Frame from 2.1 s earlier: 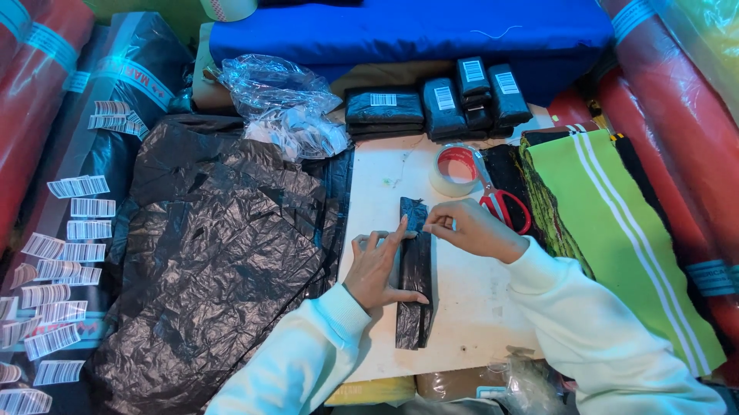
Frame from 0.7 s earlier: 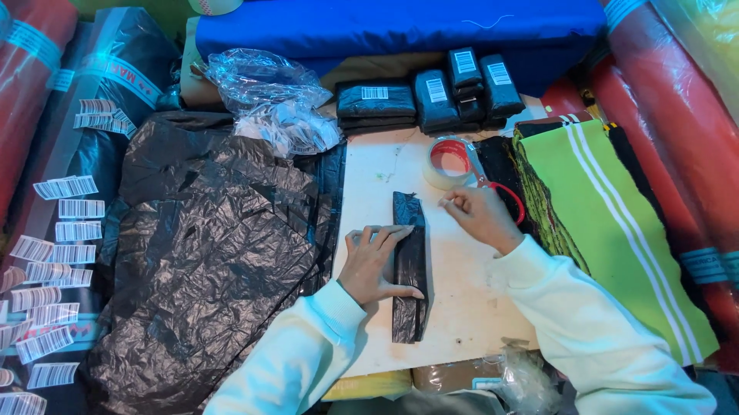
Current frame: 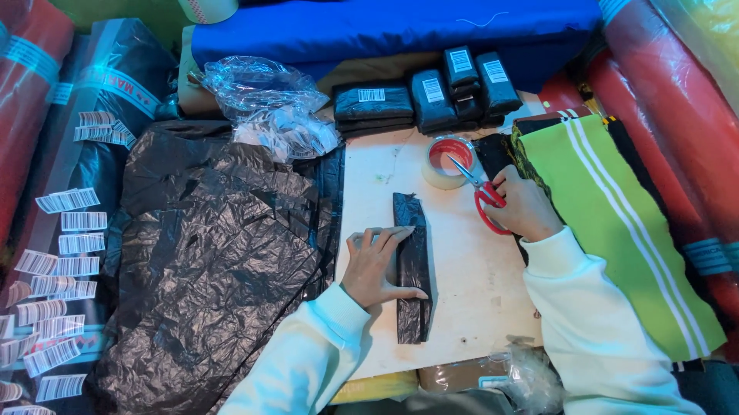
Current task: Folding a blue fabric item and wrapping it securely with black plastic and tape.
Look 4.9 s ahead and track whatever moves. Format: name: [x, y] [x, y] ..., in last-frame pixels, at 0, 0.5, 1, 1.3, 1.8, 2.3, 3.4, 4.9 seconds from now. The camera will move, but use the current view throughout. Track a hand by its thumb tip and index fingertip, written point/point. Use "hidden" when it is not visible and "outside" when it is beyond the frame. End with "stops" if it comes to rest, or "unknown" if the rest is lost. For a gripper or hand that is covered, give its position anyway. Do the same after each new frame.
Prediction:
red-handled scissors: [483, 193] [502, 211] [498, 193] [494, 188] [497, 182] [488, 189] stops
right hand: [484, 211]/[496, 187] [494, 209]/[497, 216] [487, 185]/[487, 200] [481, 176]/[483, 194] [484, 182]/[504, 185] [495, 167]/[495, 162] [421, 245]/[422, 246] [420, 278]/[420, 272]

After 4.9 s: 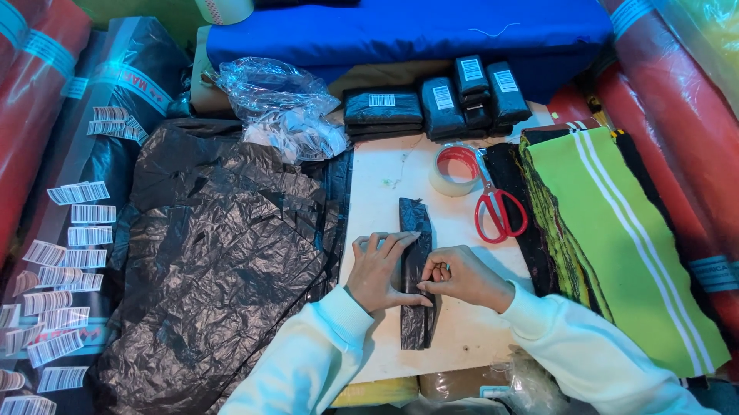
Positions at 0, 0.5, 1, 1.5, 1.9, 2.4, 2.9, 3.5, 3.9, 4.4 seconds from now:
black plastic-wrapped package: [416, 273] [415, 273] [415, 273] [415, 274] [417, 274] [427, 238] [434, 210] [422, 219] [418, 233] [407, 253]
left hand: [427, 302]/[416, 238] [427, 302]/[416, 238] [427, 302]/[417, 237] [427, 304]/[415, 239] [430, 308]/[417, 238] [423, 293]/[414, 298] [415, 248]/[395, 272] [426, 235]/[416, 218] [424, 244]/[419, 228] [414, 249]/[419, 231]
right hand: [423, 284]/[423, 279] [424, 279]/[422, 282] [427, 285]/[428, 292] [433, 267]/[430, 270] [427, 249]/[435, 218] [446, 222]/[436, 207] [438, 198]/[429, 185] [424, 231]/[426, 205] [434, 215]/[437, 220] [427, 220]/[422, 202]

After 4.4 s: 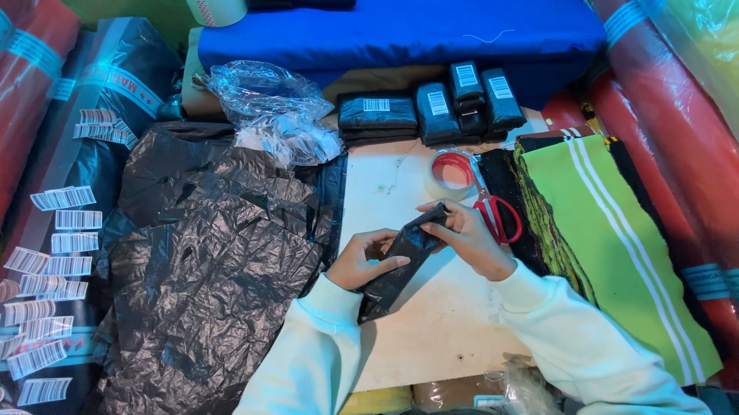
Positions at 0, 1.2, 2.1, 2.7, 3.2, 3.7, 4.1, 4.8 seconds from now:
black plastic-wrapped package: [401, 261] [387, 225] [392, 214] stops
left hand: [408, 257]/[413, 239] [395, 269]/[391, 224] [391, 254]/[397, 218] [401, 266]/[401, 257] [407, 267]/[407, 260] [410, 270]/[411, 258] [411, 269]/[416, 255] [413, 269]/[410, 264]
right hand: [421, 228]/[417, 209] [406, 274]/[407, 267] [408, 264]/[411, 258] [418, 252]/[429, 248] [423, 249]/[430, 250] stops

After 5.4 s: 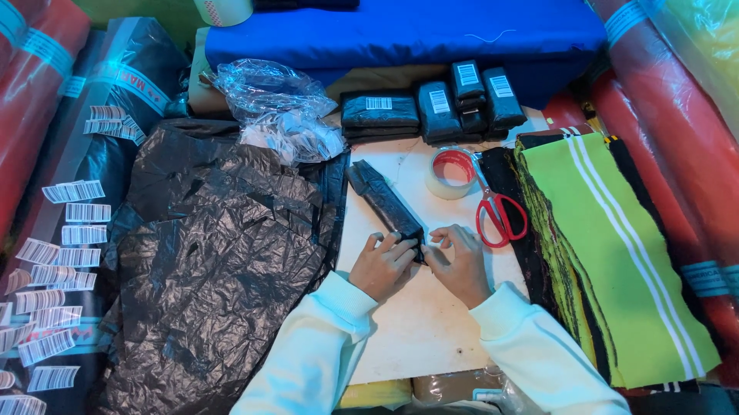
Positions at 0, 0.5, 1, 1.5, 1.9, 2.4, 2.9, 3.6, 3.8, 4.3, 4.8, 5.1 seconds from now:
left hand: [413, 262]/[408, 260] [412, 262]/[409, 259] [409, 261]/[410, 252] [410, 237]/[417, 233] [410, 245]/[411, 239] [404, 239]/[411, 236] [400, 244]/[406, 243] [409, 241]/[410, 243] [407, 242]/[410, 243] [418, 244]/[413, 238] [419, 244]/[418, 236] [420, 246]/[418, 235]
right hand: [426, 247]/[434, 237] [415, 241]/[424, 239] [426, 248]/[428, 250] [419, 256]/[427, 256] [422, 260]/[426, 258] [421, 264]/[424, 247] [418, 261]/[426, 258] [420, 253]/[425, 255] [421, 253]/[424, 254] [420, 250]/[425, 251] [422, 248]/[429, 244] [425, 249]/[433, 250]

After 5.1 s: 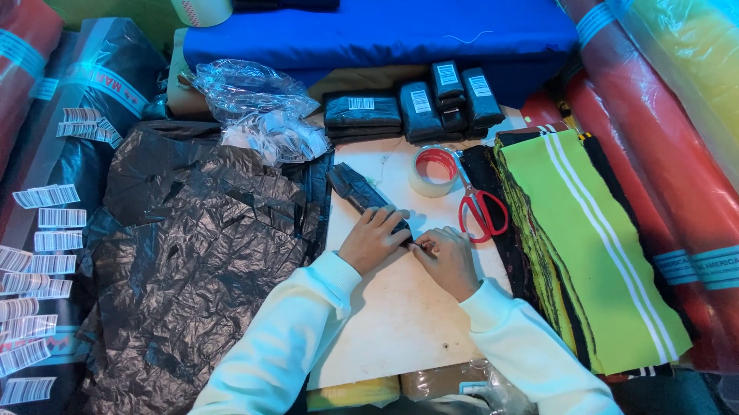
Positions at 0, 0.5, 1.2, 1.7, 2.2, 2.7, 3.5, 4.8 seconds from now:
left hand: [406, 244]/[404, 233] [402, 241]/[402, 237] [400, 241]/[399, 237] [399, 237]/[402, 232] [398, 248]/[399, 250] [383, 252]/[390, 244] [371, 274]/[379, 260] [377, 273]/[386, 254]
right hand: [412, 246]/[419, 247] [414, 244]/[421, 251] [410, 249]/[414, 242] [408, 247]/[417, 246] [413, 258]/[414, 251] [412, 250]/[407, 248] [415, 245]/[398, 235] [407, 249]/[395, 251]

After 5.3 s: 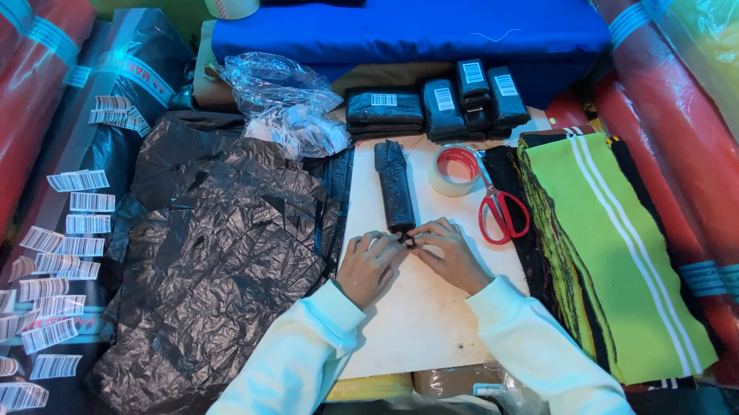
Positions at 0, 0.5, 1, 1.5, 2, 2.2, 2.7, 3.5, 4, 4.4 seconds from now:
black plastic-wrapped package: [395, 190] [394, 190] [395, 189] [394, 189] [393, 188] [392, 187] [397, 189] [400, 202] [420, 265] [425, 269]
left hand: [392, 264]/[395, 255] [386, 260]/[393, 254] [387, 258]/[392, 253] [399, 249]/[395, 250] [400, 246]/[395, 243] [401, 245]/[399, 241] [398, 241]/[397, 239] [409, 236]/[405, 228] [420, 265]/[412, 247] [430, 264]/[424, 266]
right hand: [414, 249]/[412, 246] [411, 239]/[411, 235] [404, 237]/[413, 231] [409, 238]/[408, 238] [407, 244]/[403, 238] [410, 243]/[406, 235] [414, 238]/[412, 237] [417, 229]/[418, 236] [431, 241]/[428, 254] [437, 250]/[437, 262]

